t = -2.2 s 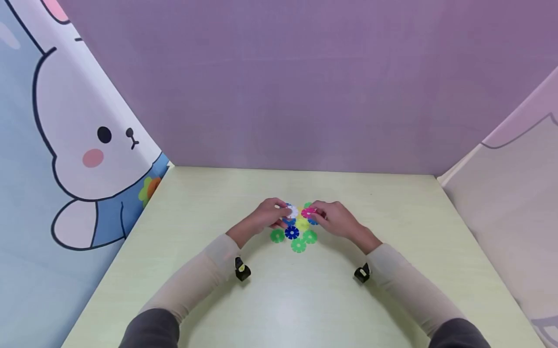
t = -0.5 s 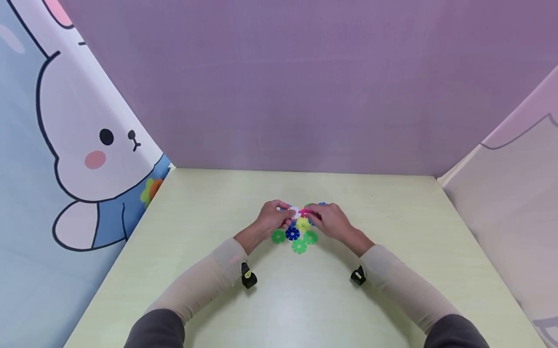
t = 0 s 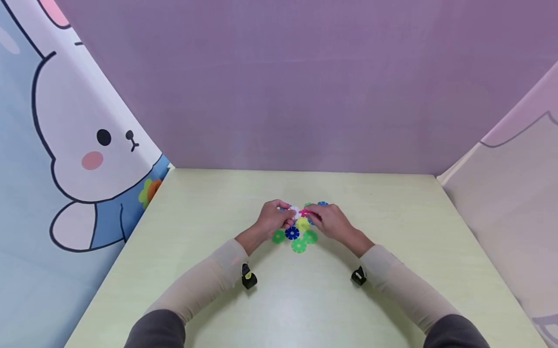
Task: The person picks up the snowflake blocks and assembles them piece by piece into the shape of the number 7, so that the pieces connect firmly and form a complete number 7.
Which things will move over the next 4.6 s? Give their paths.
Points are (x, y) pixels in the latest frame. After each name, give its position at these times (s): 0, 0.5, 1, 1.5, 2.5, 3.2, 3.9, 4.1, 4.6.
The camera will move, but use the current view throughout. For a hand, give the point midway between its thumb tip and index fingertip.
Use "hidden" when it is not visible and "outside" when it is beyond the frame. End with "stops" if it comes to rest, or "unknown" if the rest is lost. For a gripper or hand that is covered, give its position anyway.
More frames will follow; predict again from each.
white snowflake block: (295, 213) (296, 213) (298, 211) (297, 212) (286, 209) stops
pink snowflake block: (304, 213) (306, 214) (306, 210) (305, 210) (294, 207) stops
left hand: (292, 211) (294, 212) (295, 209) (295, 207) (282, 205) stops
right hand: (305, 214) (305, 215) (306, 213) (307, 212) (325, 210) (327, 220) (328, 220) (328, 220) (328, 212)

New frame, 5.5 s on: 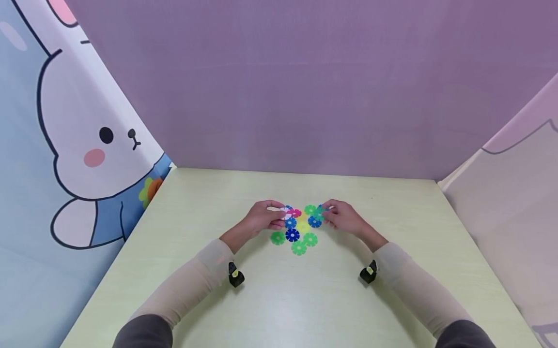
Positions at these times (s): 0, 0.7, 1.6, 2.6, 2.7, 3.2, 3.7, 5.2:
dark green snowflake block: (319, 214) (310, 214) (308, 215) (306, 215) (306, 215) (305, 213) stops
right hand: (320, 212) (311, 213) (307, 214) (304, 213) (304, 214) (306, 211) (317, 199) (323, 204)

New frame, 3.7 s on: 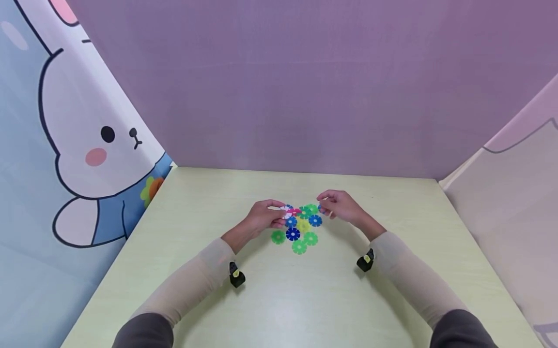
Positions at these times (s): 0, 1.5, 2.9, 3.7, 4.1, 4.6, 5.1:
blue snowflake block: (323, 208) (325, 206) (327, 209) (319, 212) (315, 215) (313, 215) (310, 215)
right hand: (317, 202) (324, 206) (326, 212) (318, 216) (314, 218) stops

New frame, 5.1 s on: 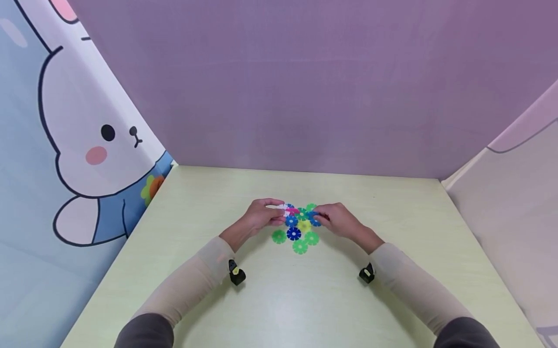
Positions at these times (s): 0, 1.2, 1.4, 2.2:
blue snowflake block: (311, 215) (311, 208) (311, 207) (304, 206)

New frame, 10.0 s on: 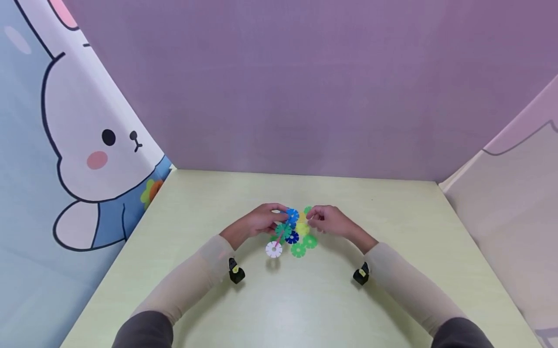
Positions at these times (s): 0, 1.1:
right hand: (306, 221) (307, 248)

